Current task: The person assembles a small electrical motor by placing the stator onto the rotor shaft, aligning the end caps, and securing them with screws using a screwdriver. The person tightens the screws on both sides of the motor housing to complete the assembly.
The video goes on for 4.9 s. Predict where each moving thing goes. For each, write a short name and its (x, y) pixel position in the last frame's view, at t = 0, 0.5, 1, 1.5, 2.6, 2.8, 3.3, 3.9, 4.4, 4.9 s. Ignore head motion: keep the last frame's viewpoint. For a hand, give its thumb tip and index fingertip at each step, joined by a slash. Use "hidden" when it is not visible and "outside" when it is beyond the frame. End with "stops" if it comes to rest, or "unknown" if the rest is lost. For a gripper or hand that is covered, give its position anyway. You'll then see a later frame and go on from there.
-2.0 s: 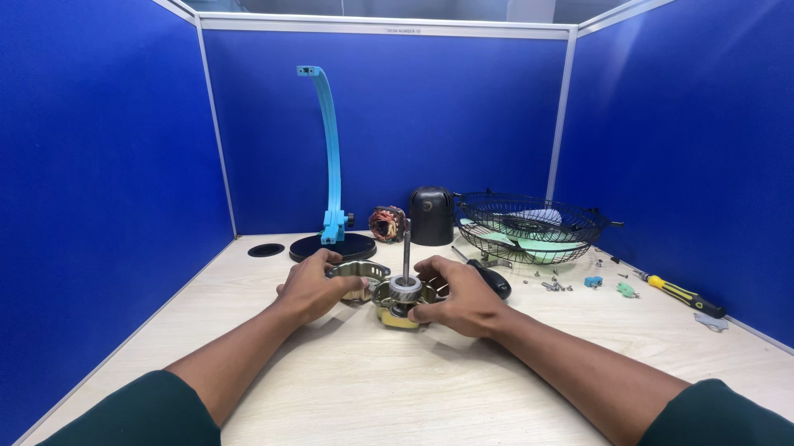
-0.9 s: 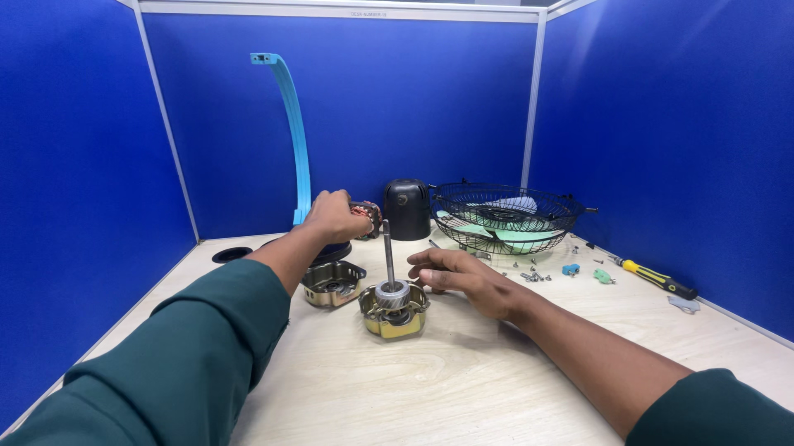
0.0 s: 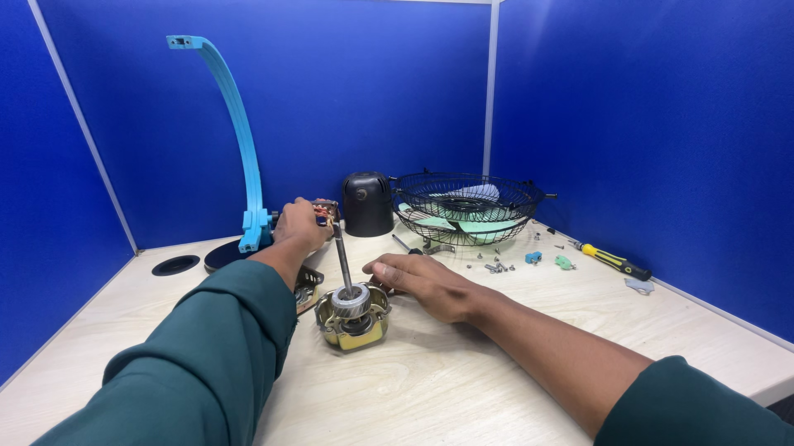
copper-wound stator with wires: (323, 216) (332, 226) (332, 227) (326, 170) (323, 213) (321, 221) (339, 236) (351, 289) (349, 309) (348, 310)
left hand: (332, 232)/(303, 212) (336, 246)/(313, 215) (333, 238)/(315, 224) (323, 178)/(302, 161) (278, 181)/(298, 210) (282, 231)/(301, 210) (322, 252)/(325, 237) (335, 307)/(321, 278) (334, 336)/(324, 297) (334, 343)/(321, 300)
right hand: (378, 267)/(371, 266) (378, 278)/(374, 276) (374, 281)/(373, 279) (374, 281)/(371, 278) (357, 232)/(356, 196) (362, 235)/(358, 208) (376, 249)/(369, 222) (382, 299)/(376, 260) (380, 322)/(373, 273) (381, 330)/(373, 276)

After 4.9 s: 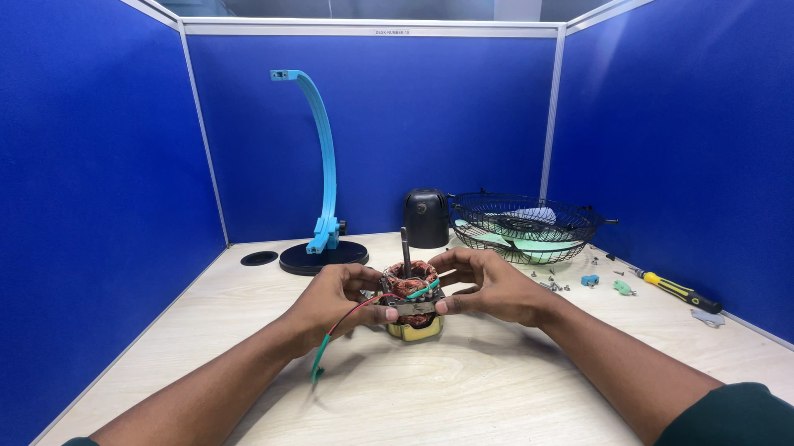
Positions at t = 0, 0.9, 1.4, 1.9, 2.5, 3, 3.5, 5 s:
vented metal motor end cap: (356, 277) (356, 277) (356, 277) (355, 290) (347, 272) (381, 256) (387, 247) (408, 234)
left hand: (396, 318)/(384, 285) (418, 339)/(382, 269) (409, 344)/(384, 263) (349, 319)/(326, 260) (358, 294)/(322, 236) (397, 283)/(374, 213) (401, 278)/(355, 195) (400, 248)/(386, 232)
right hand: (437, 312)/(431, 268) (445, 316)/(428, 283) (437, 319)/(425, 274) (439, 318)/(426, 275) (445, 308)/(426, 274) (401, 280)/(392, 217) (404, 269)/(401, 219) (443, 231)/(433, 215)

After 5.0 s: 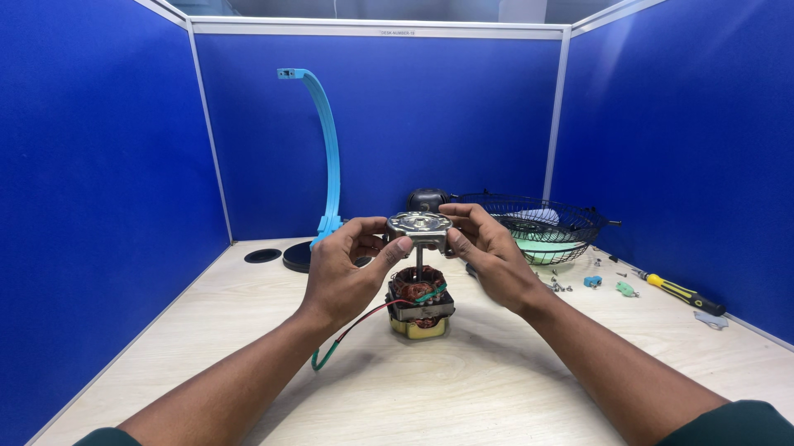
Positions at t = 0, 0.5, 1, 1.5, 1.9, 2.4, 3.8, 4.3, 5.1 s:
vented metal motor end cap: (419, 229) (418, 239) (420, 252) (422, 270) (422, 270) (421, 271) (423, 278) stops
left hand: (407, 246)/(393, 230) (407, 258)/(389, 239) (399, 267)/(390, 246) (407, 286)/(395, 260) (421, 341)/(399, 261) (418, 339)/(402, 275) (419, 338)/(399, 291) (423, 340)/(396, 295) (378, 267)/(377, 305)
right hand: (450, 230)/(440, 213) (448, 240)/(438, 222) (445, 266)/(439, 234) (449, 281)/(433, 251) (452, 282)/(435, 253) (445, 285)/(433, 253) (445, 303)/(436, 265) (463, 299)/(438, 263) (447, 256)/(452, 302)

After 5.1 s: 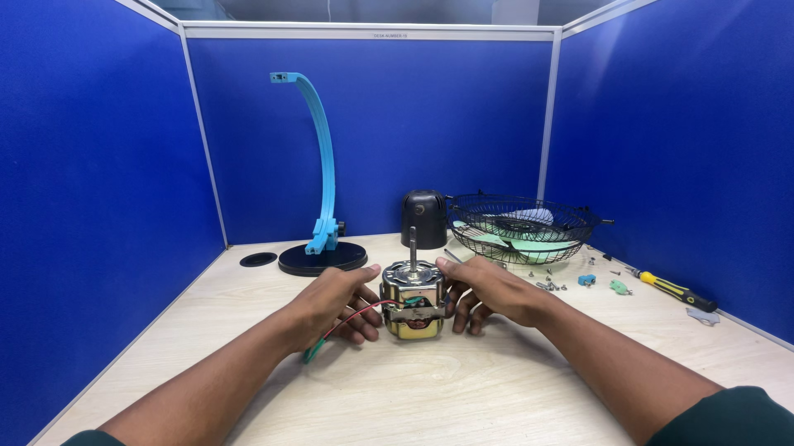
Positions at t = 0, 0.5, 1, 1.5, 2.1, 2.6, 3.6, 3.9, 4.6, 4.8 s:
copper-wound stator with wires: (414, 311) (417, 312) (411, 263) (401, 282) (419, 290) stops
brass end cap with rotor and shaft: (414, 330) (417, 325) (407, 258) (389, 275) (400, 290) (395, 285) (398, 294) stops
vented metal motor end cap: (413, 280) (415, 279) (419, 296) (425, 294) (436, 291) (431, 285) (433, 293) stops
small silver screw: hidden hidden hidden hidden hidden hidden (543, 287) (535, 285) (469, 250) (442, 270)
left hand: (372, 270)/(372, 308) (396, 281)/(393, 302) (401, 319)/(381, 279) (419, 329)/(377, 302) (427, 335)/(400, 313) (417, 325)/(387, 306) (370, 284)/(361, 292) (372, 289)/(367, 292) (377, 288)/(372, 293) (378, 286)/(373, 296)
right hand: (440, 258)/(446, 303) (438, 265)/(434, 295) (439, 296)/(433, 269) (445, 291)/(435, 267) (442, 310)/(441, 265) (435, 299)/(434, 259) (549, 293)/(547, 281) (549, 287)/(543, 285) (479, 254)/(476, 251) (452, 271)/(450, 271)

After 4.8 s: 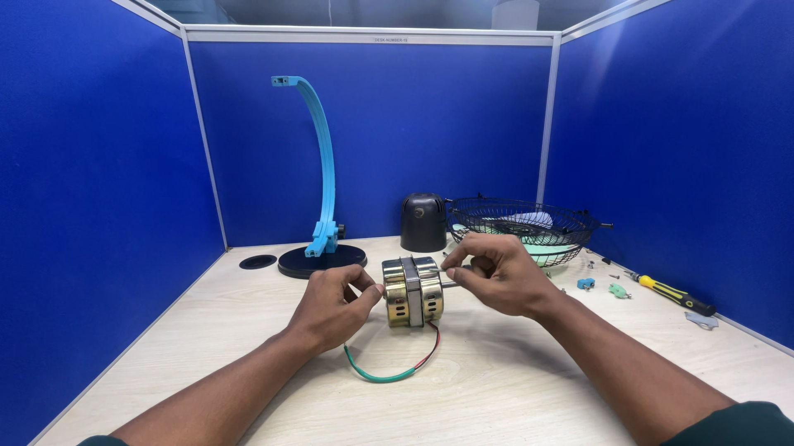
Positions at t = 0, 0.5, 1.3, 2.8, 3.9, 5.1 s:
small silver screw: (442, 271) (431, 281) (424, 279) hidden hidden (444, 288)
left hand: (377, 288)/(372, 297) (379, 286)/(373, 301) (379, 287)/(374, 302) (376, 284)/(372, 303) (405, 286)/(405, 276) (393, 292)/(389, 292)
right hand: (451, 273)/(449, 273) (442, 284)/(440, 285) (434, 283)/(433, 276) (521, 290)/(525, 286) (417, 275)/(419, 285) (450, 281)/(451, 280)

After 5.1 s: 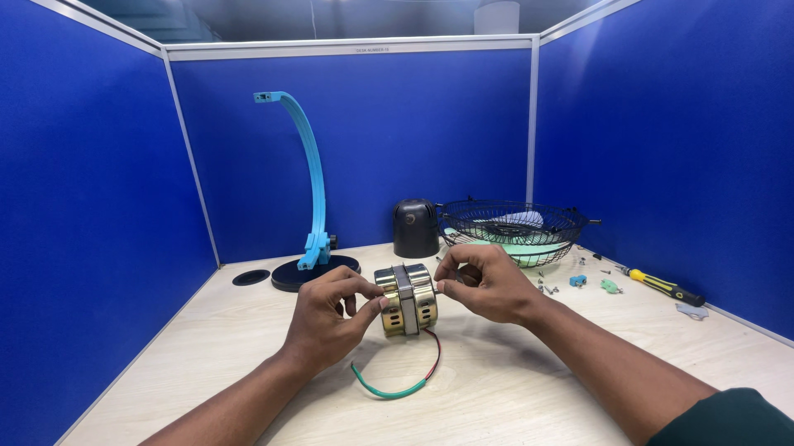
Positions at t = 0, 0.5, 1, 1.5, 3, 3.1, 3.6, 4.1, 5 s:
brass end cap with rotor and shaft: (390, 304) (391, 310) (393, 310) (394, 307) (387, 285) (386, 285) (383, 286) (377, 285) (377, 290)
black-handled screwdriver: hidden hidden hidden hidden (479, 273) (478, 273) (487, 233) (499, 249) (498, 283)
small silver screw: (437, 292) (419, 292) (420, 293) (419, 293) hidden hidden hidden hidden (404, 285)
left hand: (386, 301)/(381, 301) (398, 300)/(398, 293) (396, 297)/(385, 296) (396, 295)/(391, 297) (393, 295)/(389, 292) (392, 296)/(388, 295) stops
right hand: (442, 286)/(443, 284) (430, 294)/(426, 294) (429, 300)/(422, 293) (430, 304)/(415, 291) (484, 291)/(487, 273) (486, 284)/(489, 274) (495, 247)/(497, 241) (522, 265)/(516, 255) (521, 290)/(514, 282)

